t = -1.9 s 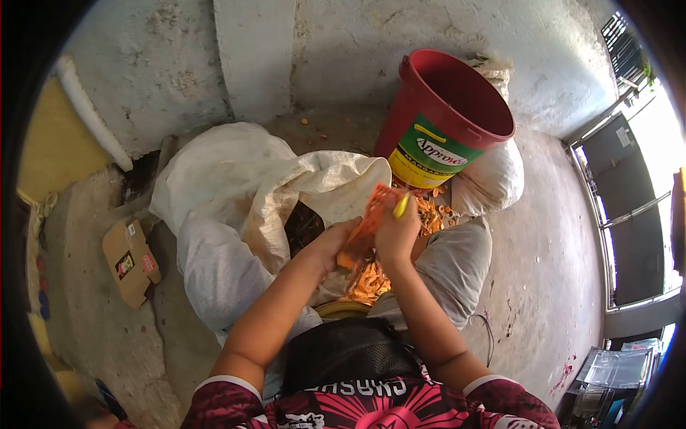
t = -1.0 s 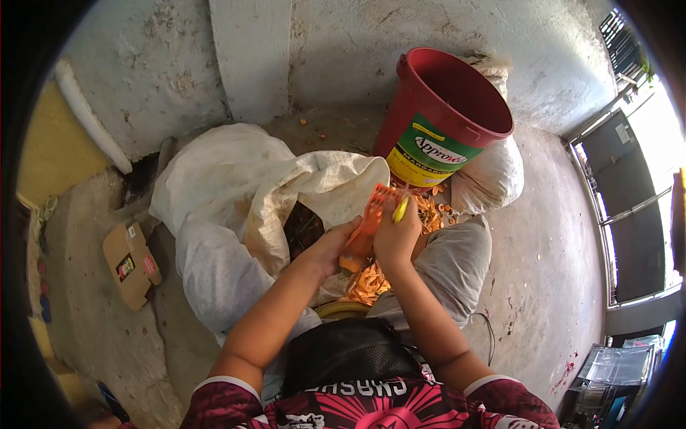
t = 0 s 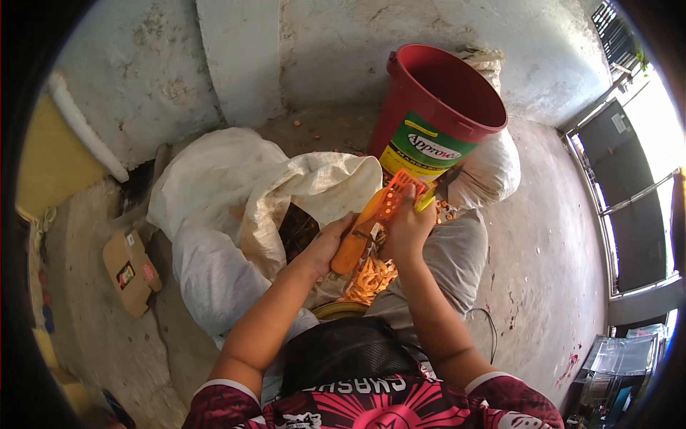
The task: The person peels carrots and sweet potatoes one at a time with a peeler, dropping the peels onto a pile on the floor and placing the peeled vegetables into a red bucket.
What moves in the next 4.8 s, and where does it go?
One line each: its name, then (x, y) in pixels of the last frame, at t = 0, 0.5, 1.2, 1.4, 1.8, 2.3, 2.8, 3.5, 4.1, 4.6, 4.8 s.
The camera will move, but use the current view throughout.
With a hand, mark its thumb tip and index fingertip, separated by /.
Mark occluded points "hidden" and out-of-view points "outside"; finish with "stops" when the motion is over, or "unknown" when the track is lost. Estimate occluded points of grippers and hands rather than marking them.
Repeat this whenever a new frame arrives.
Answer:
orange carrot: (358, 233) (374, 247) (357, 216) (363, 225) (347, 215) (353, 238) (346, 230) (343, 234) (349, 240) (341, 237) (348, 239)
orange plastic peeler: (391, 203) (433, 177) (379, 246) (379, 248) (353, 265) (374, 257) (367, 252) (363, 262) (367, 264) (378, 245) (376, 255)
yellow-handled knife: (431, 194) (459, 169) (390, 224) (391, 225) (361, 236) (396, 218) (383, 231) (372, 243) (372, 240) (406, 217) (402, 221)
left hand: (349, 213)/(368, 221) (365, 230)/(378, 245) (359, 233)/(351, 225) (360, 238)/(351, 227) (357, 225)/(354, 204) (330, 233)/(338, 214) (345, 249)/(339, 229) (339, 253)/(335, 237) (342, 256)/(342, 241) (333, 248)/(340, 229) (336, 249)/(340, 235)
right hand: (410, 186)/(409, 181) (454, 166)/(458, 167) (380, 229)/(384, 230) (382, 230)/(383, 227) (350, 251)/(343, 251) (376, 230)/(365, 226) (366, 238)/(364, 235) (361, 246)/(363, 240) (365, 247)/(367, 241) (385, 224)/(373, 226) (380, 231)/(366, 233)

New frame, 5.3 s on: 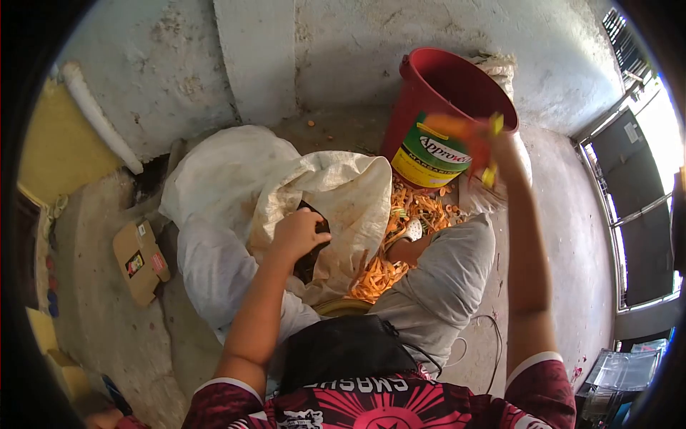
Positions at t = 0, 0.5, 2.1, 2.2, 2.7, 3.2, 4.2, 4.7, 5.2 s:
long tapered carrot: hidden hidden hidden hidden hidden hidden (297, 157) (341, 168) (356, 160)
orange plastic peeler: (481, 152) (411, 173) (382, 148) (375, 149) (368, 140) (373, 137) (396, 184) (373, 232) (366, 277)
yellow-handled knife: (496, 127) (424, 152) (385, 136) (376, 137) (368, 133) (370, 137) (412, 171) (393, 217) (380, 258)
open white woven sack: (286, 210) (283, 213) (289, 185) (290, 181) (286, 185) (307, 153) (280, 184) stops
left hand: (326, 238)/(319, 218) (276, 229)/(258, 226) (267, 155)/(270, 144) (270, 149)/(271, 138) (283, 181)/(280, 169) (289, 169)/(283, 158) (302, 161)/(297, 148) (351, 176)/(344, 160) (355, 164)/(349, 147)
right hand: (482, 127)/(474, 134) (409, 157)/(401, 160) (384, 143)/(381, 140) (378, 144)/(375, 141) (374, 139)/(370, 131) (374, 140)/(372, 132) (399, 168)/(392, 174) (381, 215)/(380, 224) (374, 254)/(372, 256)

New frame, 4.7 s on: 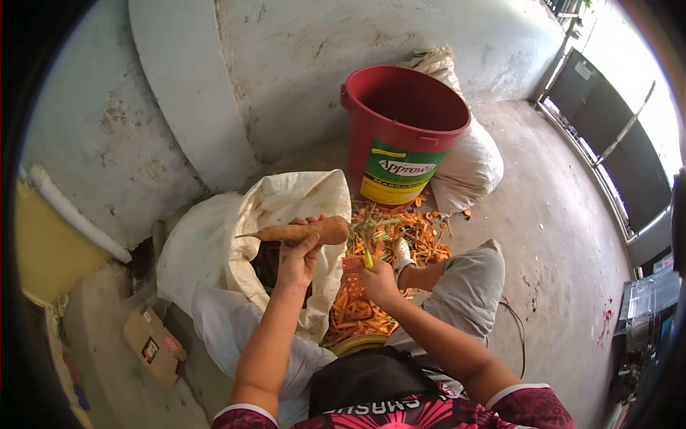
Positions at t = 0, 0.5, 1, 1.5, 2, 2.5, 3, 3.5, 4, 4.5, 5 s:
long tapered carrot: (304, 232) (313, 224) (334, 261) (345, 275) (326, 267) (345, 281) (343, 282) (356, 278) (349, 274) (352, 276) (341, 285)
orange plastic peeler: (354, 277) (365, 312) (378, 287) (377, 293) (380, 275) (348, 249) (345, 250) (375, 214) (368, 229) (419, 207) (343, 251)
yellow-handled knife: (368, 257) (372, 291) (374, 262) (373, 266) (393, 247) (374, 225) (362, 221) (391, 188) (393, 211) (439, 195) (361, 234)
left hand: (315, 236)/(305, 223) (313, 229)/(304, 213) (346, 265)/(334, 264) (352, 281)/(343, 278) (315, 248)/(326, 251) (334, 255)/(351, 257) (334, 251)/(352, 252) (347, 262)/(360, 269) (340, 254)/(358, 261) (342, 261)/(360, 270) (341, 258)/(355, 261)
right hand: (356, 260)/(358, 267) (365, 289)/(364, 292) (372, 270)/(376, 273) (369, 276)/(376, 279) (379, 254)/(379, 262) (358, 227)/(357, 233) (354, 227)/(359, 234) (385, 197)/(392, 203) (377, 215)/(375, 222) (431, 198)/(431, 199) (350, 237)/(358, 229)

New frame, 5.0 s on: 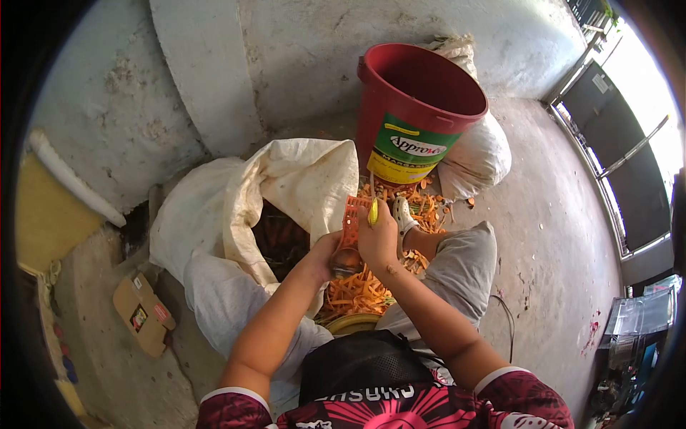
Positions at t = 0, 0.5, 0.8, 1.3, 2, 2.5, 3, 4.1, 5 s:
long tapered carrot: (346, 258) (357, 246) (350, 248) (338, 237) (342, 248) (349, 250) (343, 249) (348, 252) (349, 251)
orange plastic peeler: (353, 222) (413, 181) (375, 203) (372, 197) (353, 208) (368, 198) (352, 213) stops
yellow-handled knife: (373, 206) (430, 166) (407, 188) (368, 179) (377, 194) (392, 184) (377, 200) stops
left hand: (348, 229)/(363, 234) (350, 232)/(366, 243) (347, 226)/(363, 232) (331, 222)/(345, 227) (337, 221)/(356, 229) (346, 227)/(363, 239) (342, 219)/(358, 225) (344, 217)/(362, 225) (347, 223)/(363, 231)
right hand: (362, 208)/(370, 201) (419, 169)/(420, 168) (389, 187)/(387, 188) (399, 167)/(392, 170) (365, 191)/(367, 198) (382, 182)/(385, 184) (364, 194)/(366, 195) (363, 199)/(370, 195) (368, 201)/(373, 195)

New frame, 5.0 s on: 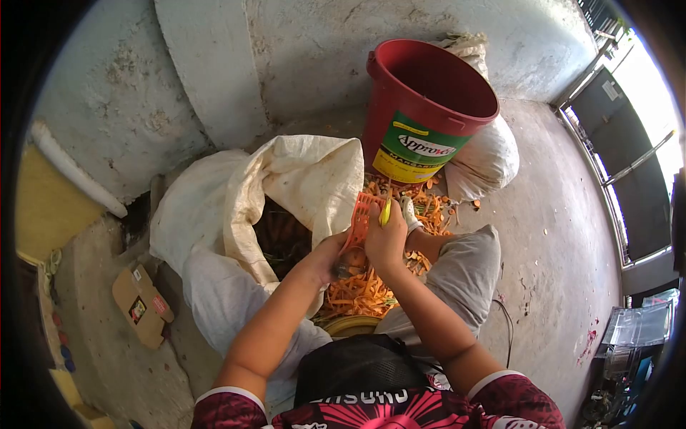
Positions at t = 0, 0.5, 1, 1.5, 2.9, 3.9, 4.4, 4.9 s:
orange plastic peeler: (361, 220) (406, 183) (361, 221) (391, 198) (360, 222) (360, 221) (412, 186) (363, 223)
yellow-handled knife: (386, 207) (436, 176) (382, 205) (425, 186) (383, 207) (382, 205) (444, 178) (388, 210)
right hand: (374, 206)/(379, 199) (422, 171)/(420, 173) (370, 204)/(378, 202) (406, 182)/(402, 178) (374, 207)/(382, 200) (373, 204)/(377, 204) (425, 175)/(421, 175) (380, 205)/(386, 204)

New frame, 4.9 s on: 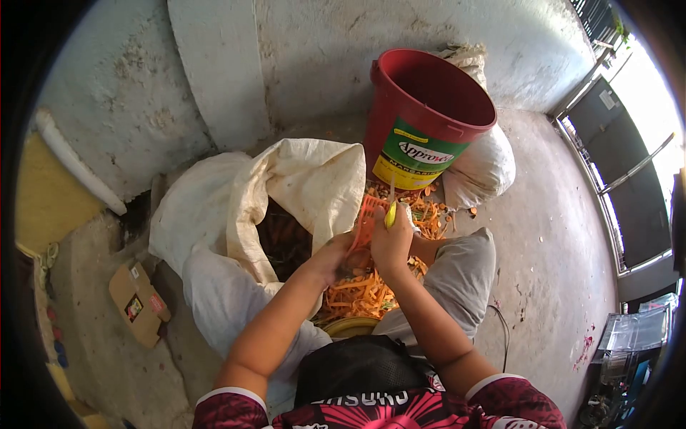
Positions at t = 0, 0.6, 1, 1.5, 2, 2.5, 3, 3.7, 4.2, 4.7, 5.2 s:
long tapered carrot: (357, 257) (357, 255) (356, 253) (361, 245) (373, 265) (364, 237) (366, 236) (369, 252) (370, 259) (351, 247) (354, 247)
orange plastic peeler: (367, 222) (374, 224) (377, 213) (392, 210) (428, 191) (395, 261) (389, 266) (375, 280) (388, 272) (378, 272) (371, 277)
yellow-handled knife: (391, 209) (402, 216) (400, 205) (418, 203) (452, 187) (403, 241) (395, 243) (380, 249) (402, 236) (388, 251) (376, 259)
left hand: (360, 232)/(374, 240) (356, 231)/(372, 240) (361, 232)/(374, 248) (358, 231)/(372, 242) (371, 247)/(381, 262) (360, 250)/(349, 239) (370, 251)/(362, 245) (377, 260)/(380, 246) (349, 277)/(354, 257) (354, 263)/(344, 255) (355, 263)/(346, 254)
right hand: (383, 205)/(389, 204) (388, 210)/(387, 209) (389, 203)/(396, 200) (396, 198)/(391, 196) (443, 180)/(442, 181) (396, 248)/(400, 248) (389, 253)/(395, 255) (370, 254)/(359, 253) (390, 245)/(380, 242) (381, 257)/(381, 257) (370, 263)/(374, 265)

